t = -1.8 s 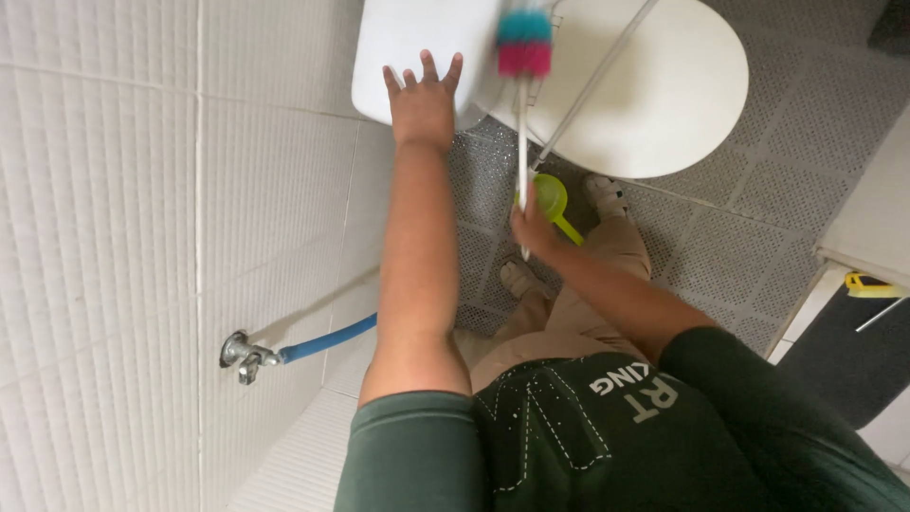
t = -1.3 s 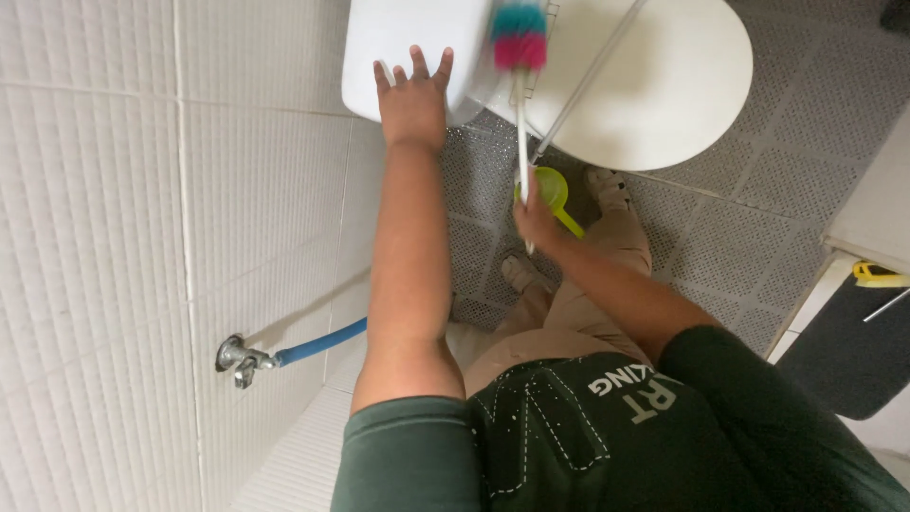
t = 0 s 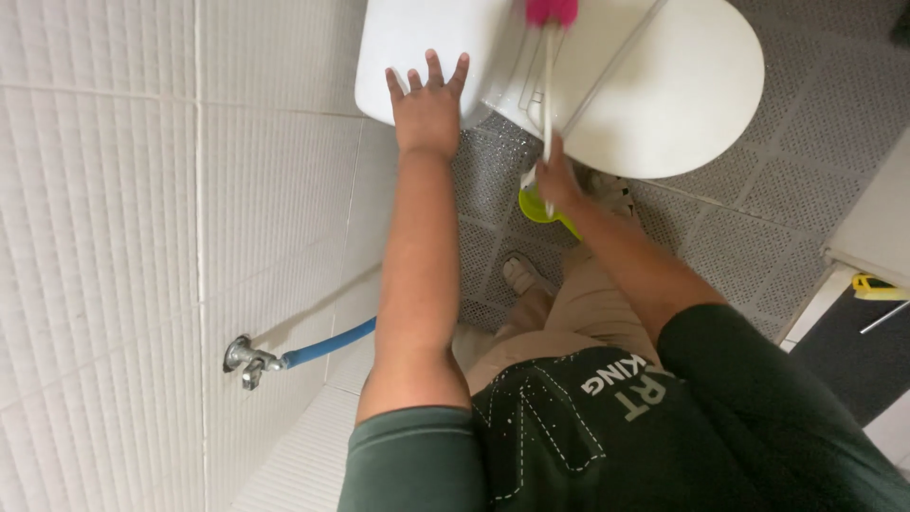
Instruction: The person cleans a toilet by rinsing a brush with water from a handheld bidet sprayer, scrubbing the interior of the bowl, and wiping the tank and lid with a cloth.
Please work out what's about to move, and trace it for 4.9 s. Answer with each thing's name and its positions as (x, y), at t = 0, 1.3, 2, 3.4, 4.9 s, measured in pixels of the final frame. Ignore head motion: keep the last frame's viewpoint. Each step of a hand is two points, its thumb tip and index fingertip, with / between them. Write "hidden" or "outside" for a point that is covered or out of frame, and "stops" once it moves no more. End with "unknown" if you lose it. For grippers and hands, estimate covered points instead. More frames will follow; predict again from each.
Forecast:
pink and teal toilet brush with white handle: (549, 78) (557, 65) (529, 139) (540, 98) (536, 117)
right hand: (538, 163)/(552, 128) (549, 151)/(562, 122) (524, 181)/(538, 155) (532, 159)/(547, 125) (523, 181)/(542, 145)

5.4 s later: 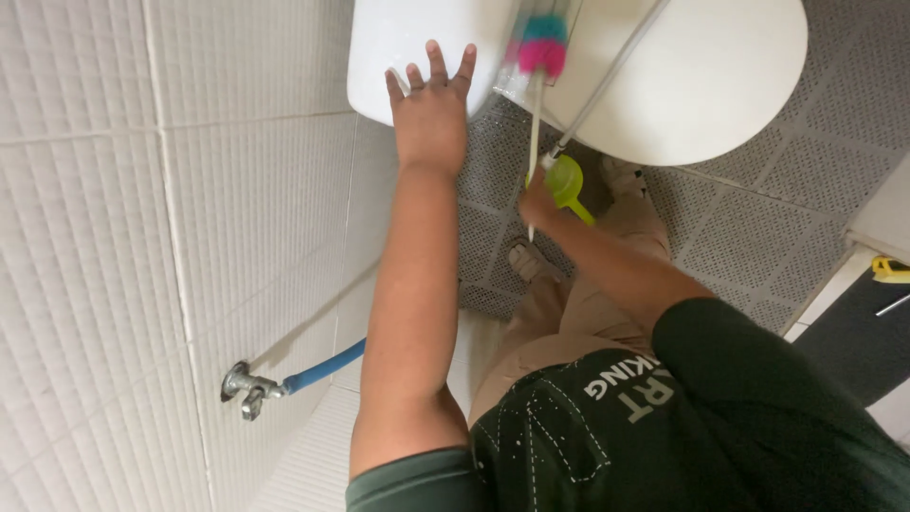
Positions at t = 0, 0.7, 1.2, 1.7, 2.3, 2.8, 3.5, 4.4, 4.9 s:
pink and teal toilet brush with white handle: (536, 117) (550, 101) (542, 134) (528, 150) (556, 58) (569, 30) (547, 117) (564, 50) (560, 70)
right hand: (526, 178)/(543, 147) (537, 155)/(553, 124) (528, 190)/(541, 155) (515, 210)/(524, 178) (525, 156)/(542, 119) (541, 149)/(556, 112) (530, 206)/(542, 172) (543, 147)/(554, 115) (547, 158)/(566, 122)

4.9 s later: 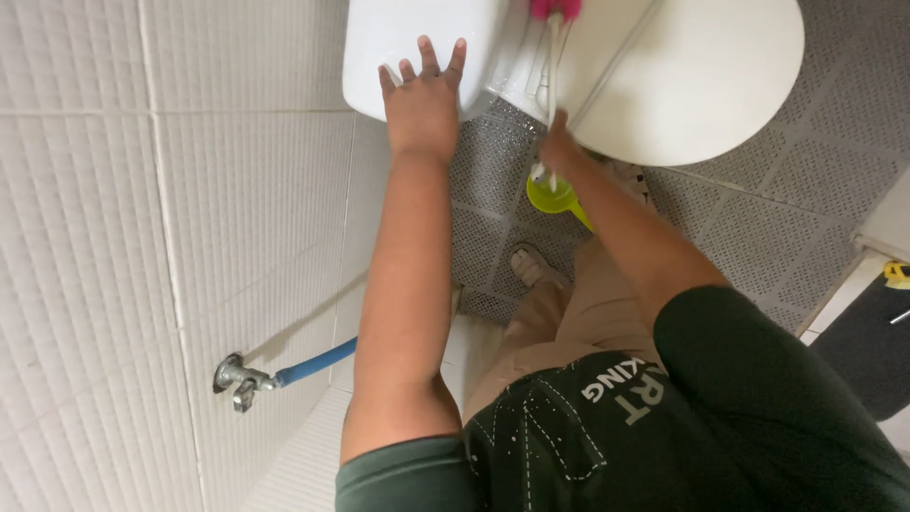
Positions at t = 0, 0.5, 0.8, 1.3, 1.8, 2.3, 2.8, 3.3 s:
pink and teal toilet brush with white handle: (553, 65) (553, 49) (537, 107) (537, 114) (538, 118) (531, 131) (533, 131) (538, 122)
right hand: (542, 152)/(560, 117) (540, 138)/(553, 106) (522, 177)/(539, 139) (520, 183)/(530, 147) (527, 191)/(534, 155) (520, 201)/(531, 166) stops

